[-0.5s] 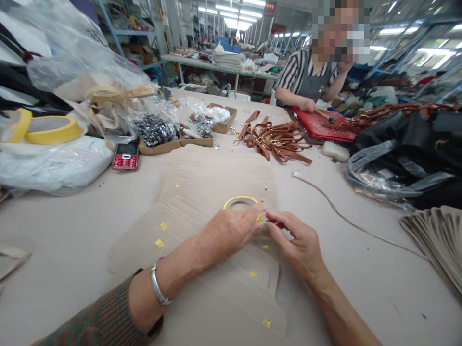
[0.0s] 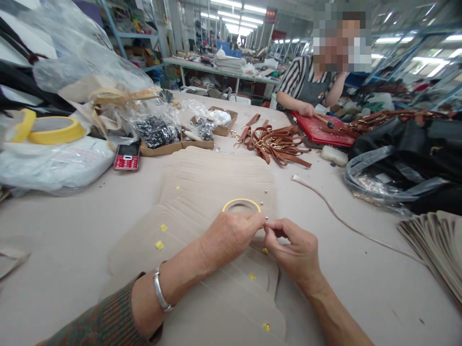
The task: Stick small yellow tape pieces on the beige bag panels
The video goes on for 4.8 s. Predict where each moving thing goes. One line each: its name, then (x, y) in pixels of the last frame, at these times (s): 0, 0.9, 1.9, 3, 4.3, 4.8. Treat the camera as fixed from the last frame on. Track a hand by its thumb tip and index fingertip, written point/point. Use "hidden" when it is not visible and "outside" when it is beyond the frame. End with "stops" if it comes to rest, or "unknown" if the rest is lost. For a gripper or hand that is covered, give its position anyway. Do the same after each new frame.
thin yellow tape roll: (241, 210) (236, 209) (226, 196) (243, 210) (229, 209) (229, 210)
left hand: (259, 227)/(257, 230) (250, 227)/(250, 229) (238, 211)/(241, 212) (259, 229)/(263, 221) (242, 225)/(245, 227) (242, 225)/(246, 226)
right hand: (270, 229)/(265, 232) (266, 219)/(264, 222) (267, 229)/(263, 233) (269, 230)/(262, 232) (260, 231)/(262, 239) (259, 230)/(260, 234)

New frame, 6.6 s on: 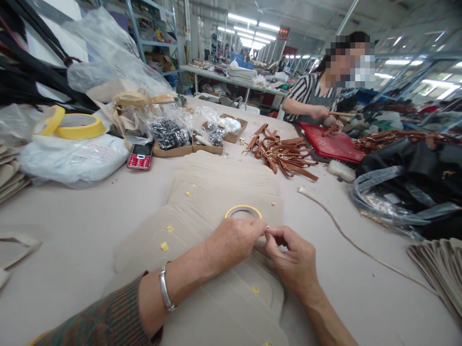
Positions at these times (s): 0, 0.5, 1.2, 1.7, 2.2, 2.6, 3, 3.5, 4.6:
thin yellow tape roll: (243, 216) (239, 215) (239, 214) (233, 204) (228, 201) (233, 206) (245, 215) (248, 219) (238, 216)
left hand: (258, 234)/(259, 236) (252, 233)/(252, 235) (251, 233)/(253, 235) (244, 220)/(248, 221) (240, 215)/(242, 218) (245, 224)/(248, 226) (259, 236)/(270, 218) (261, 236)/(264, 236) (253, 234)/(252, 235)
right hand: (269, 237)/(265, 237) (271, 228)/(270, 232) (271, 230)/(271, 233) (267, 233)/(263, 233) (268, 243)/(264, 246) (272, 225)/(270, 223) (273, 237)/(266, 230) (274, 237)/(267, 239) (269, 233)/(268, 232)

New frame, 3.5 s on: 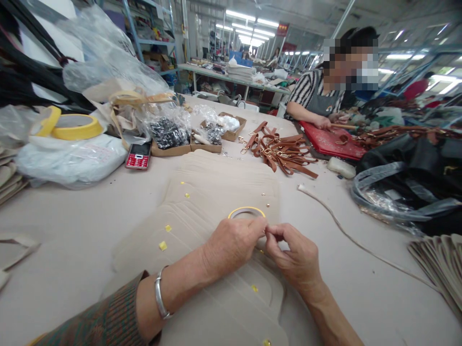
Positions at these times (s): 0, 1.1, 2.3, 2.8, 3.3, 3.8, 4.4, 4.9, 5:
thin yellow tape roll: (247, 217) (237, 214) (242, 213) (237, 208) (237, 205) (236, 206) (229, 194) (235, 197) (238, 200)
left hand: (259, 234)/(263, 234) (252, 232)/(251, 234) (259, 233)/(266, 217) (253, 225)/(255, 227) (251, 220)/(251, 225) (250, 223)/(250, 225) (240, 209)/(242, 210) (246, 213)/(254, 208) (252, 216)/(261, 205)
right hand: (273, 235)/(266, 237) (268, 231)/(267, 231) (268, 233)/(263, 227) (266, 227)/(261, 229) (273, 213)/(272, 218) (265, 216)/(265, 220) (267, 216)/(265, 219) (267, 220)/(263, 221) (267, 217)/(262, 212)

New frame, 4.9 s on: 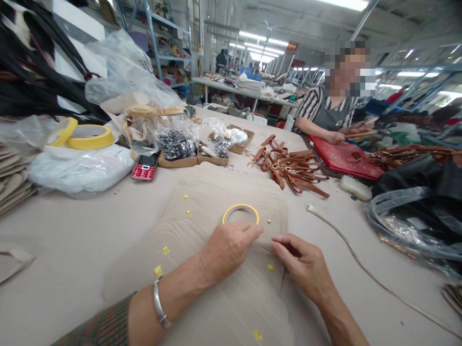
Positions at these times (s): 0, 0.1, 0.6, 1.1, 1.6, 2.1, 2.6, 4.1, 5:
thin yellow tape roll: (240, 218) (244, 222) (245, 227) (236, 221) (232, 226) (232, 228) (231, 227) (237, 225) (232, 224)
small yellow tape piece: hidden hidden hidden (271, 238) (263, 254) (264, 253) hidden (262, 265) (262, 265)
left hand: (252, 237)/(260, 232) (258, 243)/(269, 231) (260, 247)/(261, 248) (249, 241)/(250, 245) (245, 245)/(249, 248) (245, 245)/(249, 248) (247, 246)/(250, 249) (254, 242)/(256, 248) (248, 243)/(251, 245)
right hand: (274, 248)/(270, 247) (274, 245)/(269, 238) (272, 249)/(266, 251) (272, 236)/(271, 240) (266, 256)/(265, 262) (268, 255)/(270, 255) (264, 253)/(262, 258) (271, 232)/(272, 236) (270, 237)/(269, 237)

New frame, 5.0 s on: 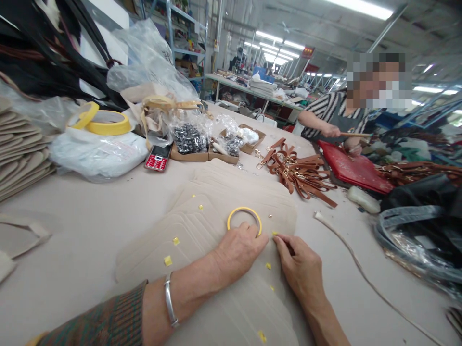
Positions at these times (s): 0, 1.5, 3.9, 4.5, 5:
thin yellow tape roll: (244, 223) (234, 203) (111, 218) stops
stack of beige bag panels: hidden (216, 285) outside outside outside
left hand: (255, 244)/(258, 246) (247, 217)/(250, 216) outside outside/(91, 324) outside
right hand: (279, 240)/(277, 240) (258, 230)/(255, 225) outside outside outside

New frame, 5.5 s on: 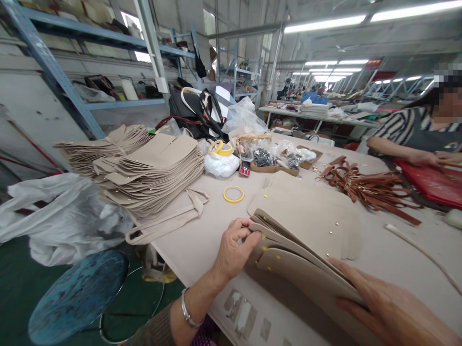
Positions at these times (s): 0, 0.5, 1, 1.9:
stack of beige bag panels: (302, 279) (301, 278) (297, 277) (314, 282)
left hand: (258, 233)/(260, 246) (260, 234)/(256, 249) (256, 218)/(262, 212) (301, 279)/(306, 241)
right hand: (345, 295)/(326, 264) (345, 297)/(324, 266) (337, 296)/(322, 258) (331, 284)/(317, 255)

